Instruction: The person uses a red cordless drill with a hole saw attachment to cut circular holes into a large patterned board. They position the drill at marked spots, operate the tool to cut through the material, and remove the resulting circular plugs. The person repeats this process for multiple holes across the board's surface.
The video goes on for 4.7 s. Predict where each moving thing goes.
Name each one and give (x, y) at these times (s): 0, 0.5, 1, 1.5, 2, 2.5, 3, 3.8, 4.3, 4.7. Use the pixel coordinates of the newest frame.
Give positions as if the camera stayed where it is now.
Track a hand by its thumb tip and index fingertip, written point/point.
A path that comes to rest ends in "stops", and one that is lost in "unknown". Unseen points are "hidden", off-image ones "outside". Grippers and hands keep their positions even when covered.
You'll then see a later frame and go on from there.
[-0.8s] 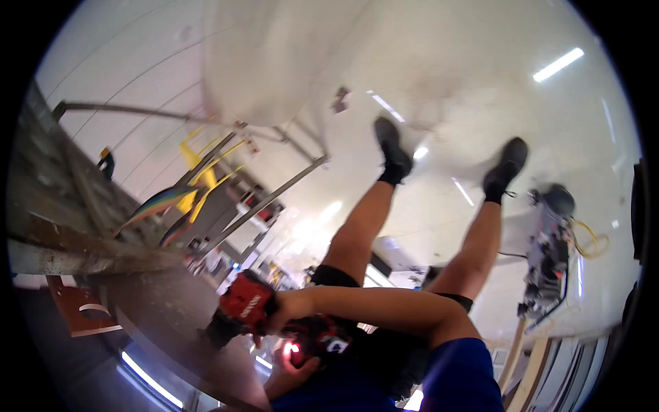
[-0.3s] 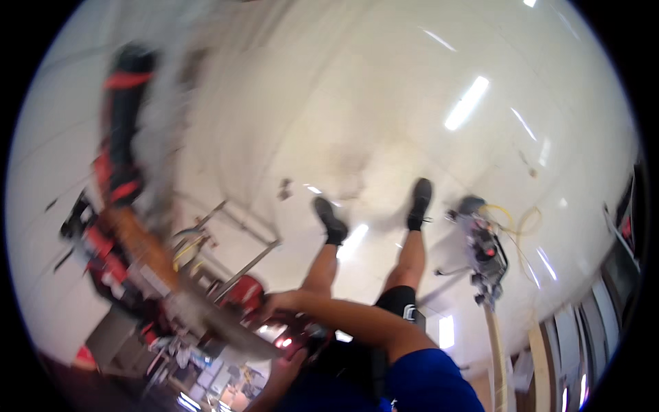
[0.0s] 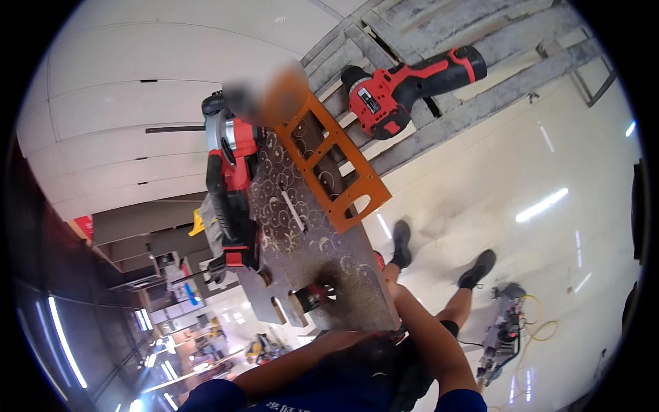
red cordless drill with hole saw: (377, 263) (391, 342) (402, 326) (408, 318) hidden hidden hidden (427, 296) (419, 291) (411, 302)
left hand: (374, 332)/(377, 323) (402, 304)/(400, 297) (402, 296)/(400, 289) (407, 289)/(405, 282) unknown
right hand: (366, 291)/(353, 287) (380, 290)/(372, 283) (403, 277)/(398, 267) (475, 334)/(479, 309) unknown

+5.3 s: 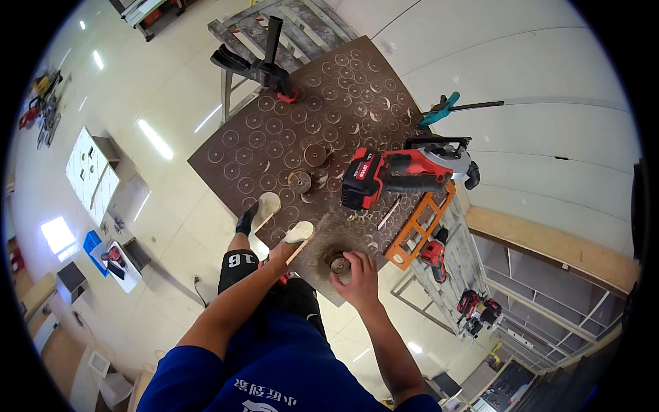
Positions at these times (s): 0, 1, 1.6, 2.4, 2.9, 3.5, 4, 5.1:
red cordless drill with hole saw: (281, 277) (287, 276) hidden hidden hidden (283, 293) (281, 294) (269, 286)
right hand: (336, 273)/(346, 255) (352, 295)/(372, 284) (355, 283)/(356, 274) (355, 287)/(359, 278) (336, 287)/(361, 269) (346, 281)/(364, 268) (351, 281)/(365, 268) (356, 310)/(374, 301)

